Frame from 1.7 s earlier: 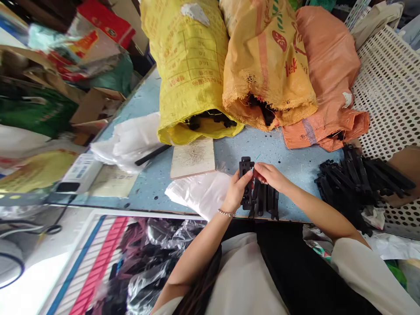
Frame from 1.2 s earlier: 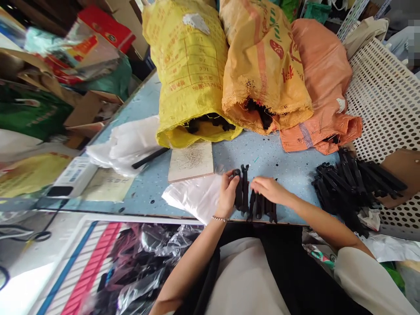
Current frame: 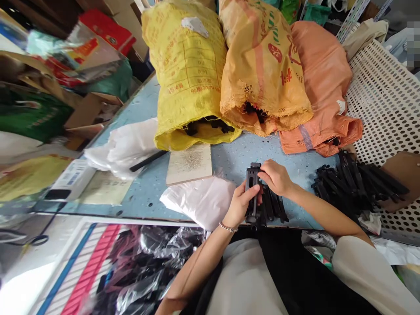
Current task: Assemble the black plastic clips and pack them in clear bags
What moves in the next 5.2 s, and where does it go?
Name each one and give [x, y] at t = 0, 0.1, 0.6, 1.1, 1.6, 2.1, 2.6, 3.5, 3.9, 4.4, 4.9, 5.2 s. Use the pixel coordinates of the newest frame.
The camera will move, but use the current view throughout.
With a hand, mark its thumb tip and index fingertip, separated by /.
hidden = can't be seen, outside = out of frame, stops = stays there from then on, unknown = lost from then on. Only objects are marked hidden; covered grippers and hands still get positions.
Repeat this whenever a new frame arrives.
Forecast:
black plastic clip: [253, 191] [246, 186] [239, 196] [249, 201] stops
black plastic clip: hidden hidden hidden hidden [261, 171] [251, 163] [257, 198] [253, 207] [249, 207] [247, 208] [253, 214] [241, 204]
left hand: [260, 184]/[259, 189] [251, 179]/[252, 182] [239, 187]/[235, 181] [244, 190]/[240, 177] [251, 172]/[252, 158] [248, 174]/[239, 160] [260, 202]/[250, 179] [259, 207]/[253, 187] [254, 205]/[251, 188] [254, 206]/[253, 191] [260, 214]/[255, 195] [249, 200]/[246, 192]
right hand: [257, 170]/[260, 174] [255, 175]/[256, 185] [248, 166]/[247, 169] unknown

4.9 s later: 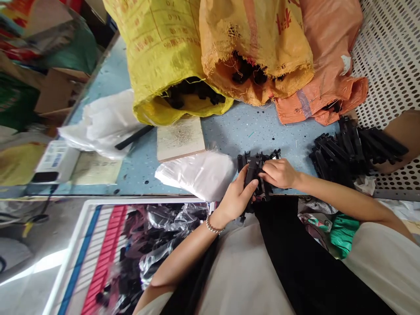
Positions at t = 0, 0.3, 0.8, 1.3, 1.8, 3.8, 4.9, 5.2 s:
black plastic clip: [247, 173] [247, 173] [247, 173] [247, 173] [247, 173] [247, 149] [241, 188] [239, 185]
black plastic clip: [250, 182] [238, 175] [246, 167] [253, 166] [256, 172] [131, 216] hidden hidden
clear plastic bag: hidden hidden hidden hidden [214, 171] [131, 214] hidden hidden
left hand: [257, 180]/[251, 164] [245, 169]/[242, 163] [239, 152]/[248, 157] [240, 168]/[237, 162] [217, 170]/[217, 172] [155, 212]/[158, 219] [207, 174]/[217, 174] [217, 186]/[227, 169]
right hand: [257, 173]/[264, 175] [264, 183]/[265, 165] [266, 175]/[265, 158] [257, 183]/[254, 175] [264, 179]/[251, 186] [258, 141]/[255, 141] [250, 199]/[250, 203] [245, 192]/[245, 194]

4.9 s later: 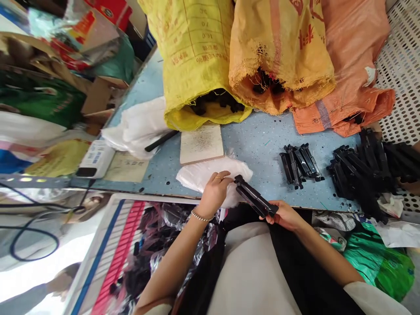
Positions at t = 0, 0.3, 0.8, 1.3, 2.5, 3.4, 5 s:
black plastic clip: [289, 167] [289, 167] [289, 167] [289, 167] [270, 176] [258, 203] hidden
black plastic clip: [255, 197] [253, 193] [258, 181] [261, 175] hidden hidden hidden
clear plastic bag: [231, 178] [236, 175] [245, 168] [258, 169] hidden hidden hidden
left hand: [225, 181]/[233, 181] [234, 194]/[246, 178] [236, 195]/[243, 183] [254, 212]/[259, 197] unknown
right hand: [265, 210]/[265, 214] [260, 202]/[259, 204] [264, 195]/[262, 196] [263, 191]/[261, 193] [289, 170]/[279, 164] [269, 213]/[268, 218] [304, 174]/[307, 166]

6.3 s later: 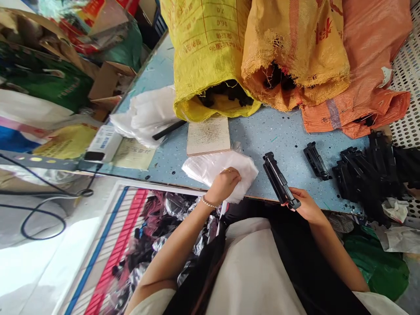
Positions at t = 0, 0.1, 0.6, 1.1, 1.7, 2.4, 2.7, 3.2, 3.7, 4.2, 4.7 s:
black plastic clip: [280, 181] [280, 183] [265, 197] [261, 177] [137, 210] hidden hidden hidden hidden hidden hidden
black plastic clip: [317, 161] [317, 161] [317, 161] [317, 161] [317, 161] [315, 160] [314, 160] [313, 159] [294, 173] [265, 196] [261, 178]
clear plastic bag: [236, 174] [236, 174] [239, 175] [251, 168] [151, 199] hidden hidden hidden hidden hidden hidden
clear plastic bag: hidden hidden hidden hidden hidden hidden hidden hidden [233, 171] [239, 173] [256, 175]
left hand: [240, 178]/[239, 184] [239, 177]/[238, 183] [233, 177]/[238, 176] [246, 199]/[258, 188] [154, 207]/[157, 196] unknown
right hand: [284, 194]/[283, 199] [284, 196]/[283, 201] [270, 210]/[271, 214] [263, 187]/[261, 194] [256, 187]/[255, 181] [259, 183]/[261, 178] [259, 184]/[260, 180] [311, 173]/[314, 165] [308, 169]/[303, 163] [272, 200]/[269, 202] [261, 189]/[260, 198]

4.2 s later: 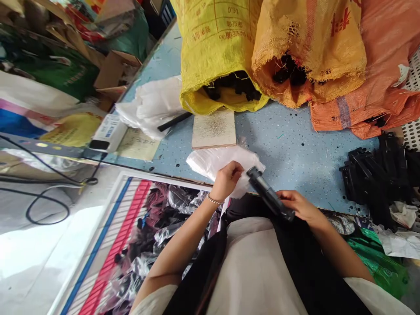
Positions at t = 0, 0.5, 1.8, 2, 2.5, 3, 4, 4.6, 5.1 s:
black plastic clip: [270, 193] [267, 174] hidden hidden hidden hidden hidden hidden hidden
clear plastic bag: [244, 169] [262, 171] hidden hidden hidden hidden hidden hidden hidden
black plastic clip: hidden hidden hidden hidden hidden [259, 104] [297, 175] [282, 162] [281, 176]
left hand: [239, 170]/[243, 171] [256, 204]/[268, 193] [176, 218]/[170, 219] [231, 175]/[238, 166] [261, 96]/[251, 90] [261, 125]/[261, 121] [299, 176]/[289, 176] [289, 153]/[285, 158] [285, 157]/[287, 170]
right hand: [277, 197]/[273, 199] [267, 186]/[265, 195] [267, 184]/[265, 181] [266, 183]/[263, 182] [283, 178]/[275, 178] [286, 172]/[280, 170] [309, 160]/[301, 174] [280, 187]/[282, 192] [281, 195]/[283, 194]

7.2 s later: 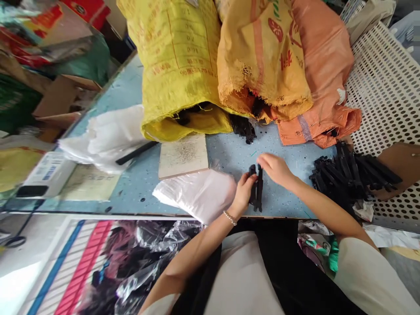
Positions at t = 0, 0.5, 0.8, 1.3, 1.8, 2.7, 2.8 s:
black plastic clip: [256, 187] [269, 194] stops
black plastic clip: [244, 128] [246, 143] [253, 180] [250, 185] [253, 190] [264, 200] [264, 200]
black plastic clip: hidden hidden [237, 126] [237, 126] [237, 126] [248, 194] [248, 191]
left hand: [257, 175]/[256, 177] [245, 157]/[243, 155] [257, 176]/[256, 168] [253, 175]/[256, 178] [254, 179]/[250, 174] [256, 182]/[259, 189] [254, 180]/[258, 188]
right hand: [257, 160]/[257, 165] [250, 159]/[253, 154] [267, 167]/[265, 164] [264, 170]/[261, 176] [245, 154]/[245, 159] [251, 170]/[254, 166] [252, 167]/[253, 166]

